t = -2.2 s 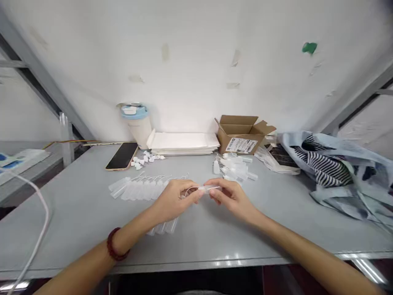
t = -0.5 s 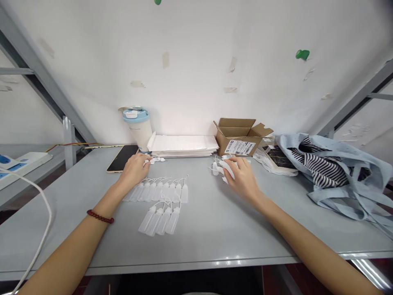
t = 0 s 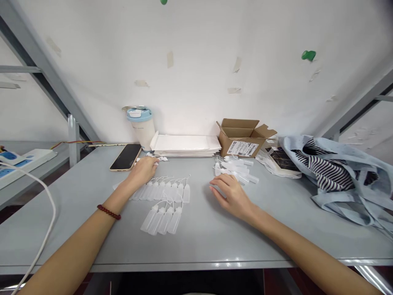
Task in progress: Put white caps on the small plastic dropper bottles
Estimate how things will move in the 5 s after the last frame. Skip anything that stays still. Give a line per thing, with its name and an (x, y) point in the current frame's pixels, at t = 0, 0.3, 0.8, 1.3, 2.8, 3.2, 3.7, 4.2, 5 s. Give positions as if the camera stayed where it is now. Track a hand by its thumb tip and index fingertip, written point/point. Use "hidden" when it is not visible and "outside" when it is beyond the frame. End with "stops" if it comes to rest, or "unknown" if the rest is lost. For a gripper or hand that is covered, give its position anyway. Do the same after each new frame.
small translucent dropper bottle: (174, 220) (174, 220) (179, 220) (190, 201) (205, 183) (203, 183) stops
small white cap: hidden (162, 162) (164, 160) (171, 166) (190, 179) (193, 179) (194, 183) stops
left hand: (156, 164)/(159, 162) (163, 163)/(164, 161) (164, 162)/(165, 159) (173, 168)/(171, 165) (193, 178)/(196, 181) (194, 181)/(197, 180) (198, 184)/(195, 190) (198, 185)/(199, 185) (199, 189)/(198, 189)
right hand: (214, 188)/(209, 187) (185, 213)/(199, 224) (179, 221)/(190, 232) (189, 204)/(202, 213) (206, 189)/(202, 182) (203, 190)/(200, 184) (205, 187)/(199, 183) (204, 183)/(199, 192) (205, 181)/(210, 196)

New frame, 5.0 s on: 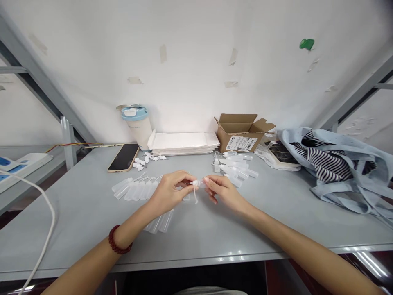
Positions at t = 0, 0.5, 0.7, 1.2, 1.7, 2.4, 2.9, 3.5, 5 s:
small translucent dropper bottle: (202, 183) (202, 182) (202, 183) (201, 184) (204, 183) (203, 184) (204, 186) (203, 187) (230, 159)
small white cap: (195, 183) (196, 182) (196, 183) (196, 183) (198, 182) (196, 184) (199, 187) (197, 187) (225, 155)
left hand: (199, 186)/(198, 186) (198, 181)/(195, 193) (199, 186)/(198, 189) (198, 183)/(195, 194) (199, 183)/(195, 196) (199, 185)/(196, 195) (196, 192)/(198, 190) (199, 189)/(195, 194) (140, 169)/(143, 169)
right hand: (204, 178)/(210, 192) (205, 185)/(199, 181) (204, 180)/(206, 192) (202, 185)/(197, 186) (206, 182)/(201, 184) (203, 181)/(202, 188) (204, 179)/(218, 189) (203, 180)/(210, 193) (227, 158)/(225, 153)

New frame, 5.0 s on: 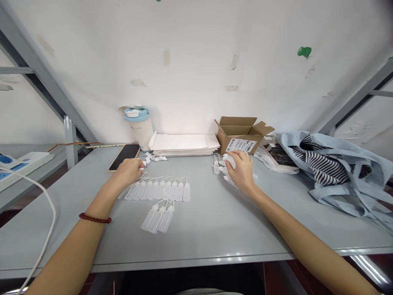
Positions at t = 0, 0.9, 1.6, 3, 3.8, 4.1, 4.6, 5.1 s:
small translucent dropper bottle: (166, 220) (173, 217) (185, 215) (184, 214) (202, 190) (204, 185) stops
small white cap: hidden (152, 165) (154, 166) (168, 167) (187, 176) (190, 178) stops
left hand: (141, 170)/(144, 170) (153, 166)/(155, 165) (155, 167)/(157, 166) (171, 170)/(171, 165) (188, 178)/(191, 176) (190, 179)/(193, 176) (191, 179)/(195, 176) (191, 182)/(196, 179)
right hand: (227, 160)/(225, 155) (179, 241)/(168, 230) (184, 227)/(184, 225) (187, 218)/(182, 213) (200, 189)/(194, 189) (202, 184)/(196, 184) stops

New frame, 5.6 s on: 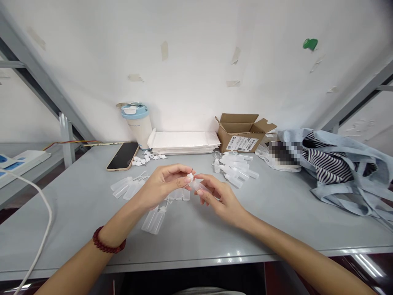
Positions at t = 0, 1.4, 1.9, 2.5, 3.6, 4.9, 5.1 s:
small white cap: (190, 177) (188, 173) (192, 177) (196, 179) (200, 190) (202, 190) (196, 181)
left hand: (192, 178)/(196, 175) (190, 173)/(191, 170) (193, 178)/(195, 175) (197, 180)/(197, 176) (201, 189)/(201, 192) (202, 192)/(203, 197) (199, 182)/(198, 192)
right hand: (199, 191)/(192, 179) (208, 181)/(200, 178) (206, 180)/(200, 180) (204, 182)/(200, 188) (204, 192)/(204, 189) (207, 190)/(207, 185) (205, 184)/(204, 183)

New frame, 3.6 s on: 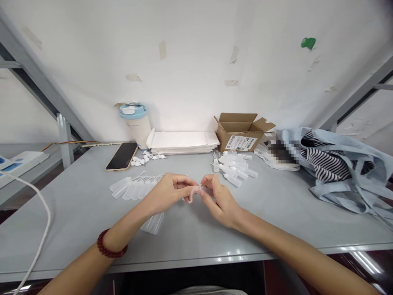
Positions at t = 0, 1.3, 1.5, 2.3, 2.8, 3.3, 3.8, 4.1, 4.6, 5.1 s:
small translucent dropper bottle: (202, 190) (205, 190) (202, 181) (203, 184) (201, 182) (202, 179) (229, 158) (231, 158) hidden hidden
small translucent dropper bottle: (185, 193) (185, 193) (185, 193) (185, 193) (185, 193) (185, 193) (185, 193) (185, 193) (185, 192) (192, 186)
small white cap: (198, 189) (200, 190) (195, 181) (196, 185) (195, 183) (195, 178) (224, 155) (225, 154) hidden hidden
left hand: (200, 188)/(200, 192) (200, 192)/(202, 196) (198, 182)/(196, 191) (197, 189)/(193, 203) (197, 186)/(193, 197) (188, 179)/(192, 179) (151, 160)/(155, 159) (157, 160)/(159, 159) (157, 162)/(160, 159) (155, 163)/(159, 164)
right hand: (202, 192)/(203, 188) (206, 190)/(206, 184) (204, 184)/(203, 183) (207, 180)/(201, 187) (207, 183)/(200, 182) (204, 178)/(199, 180) (228, 156)/(224, 150) (227, 156)/(223, 153) (189, 200)/(182, 193) (196, 192)/(192, 190)

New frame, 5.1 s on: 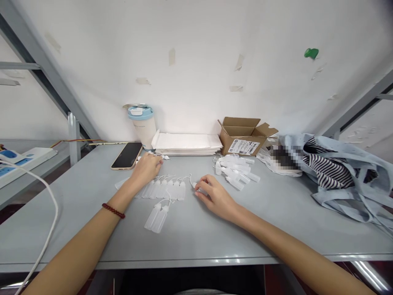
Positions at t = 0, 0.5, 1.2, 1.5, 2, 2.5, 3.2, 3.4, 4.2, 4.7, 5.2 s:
small translucent dropper bottle: (196, 187) (201, 184) (206, 177) (205, 180) (203, 186) (202, 187) (203, 185) (202, 187) (204, 186) (205, 181) (205, 181)
small white cap: hidden (171, 165) (189, 184) (194, 184) (197, 184) (197, 186) (197, 185) (198, 186) (199, 186) (197, 181) (198, 182)
left hand: (159, 163)/(162, 164) (173, 166)/(174, 163) (191, 183)/(193, 185) (196, 183)/(198, 183) (197, 183)/(196, 187) (200, 187)/(201, 187) (200, 188)/(202, 187) (199, 186)/(200, 191) (201, 184)/(200, 193) (198, 178)/(194, 192) (198, 184)/(199, 188)
right hand: (199, 193)/(195, 191) (202, 188)/(196, 182) (207, 175)/(202, 176) (206, 177)/(199, 180) (203, 185)/(200, 183) (205, 183)/(203, 181) (205, 183)/(204, 180) (204, 185)/(203, 181) (205, 183)/(204, 180) (208, 181)/(203, 181) (210, 175)/(212, 187)

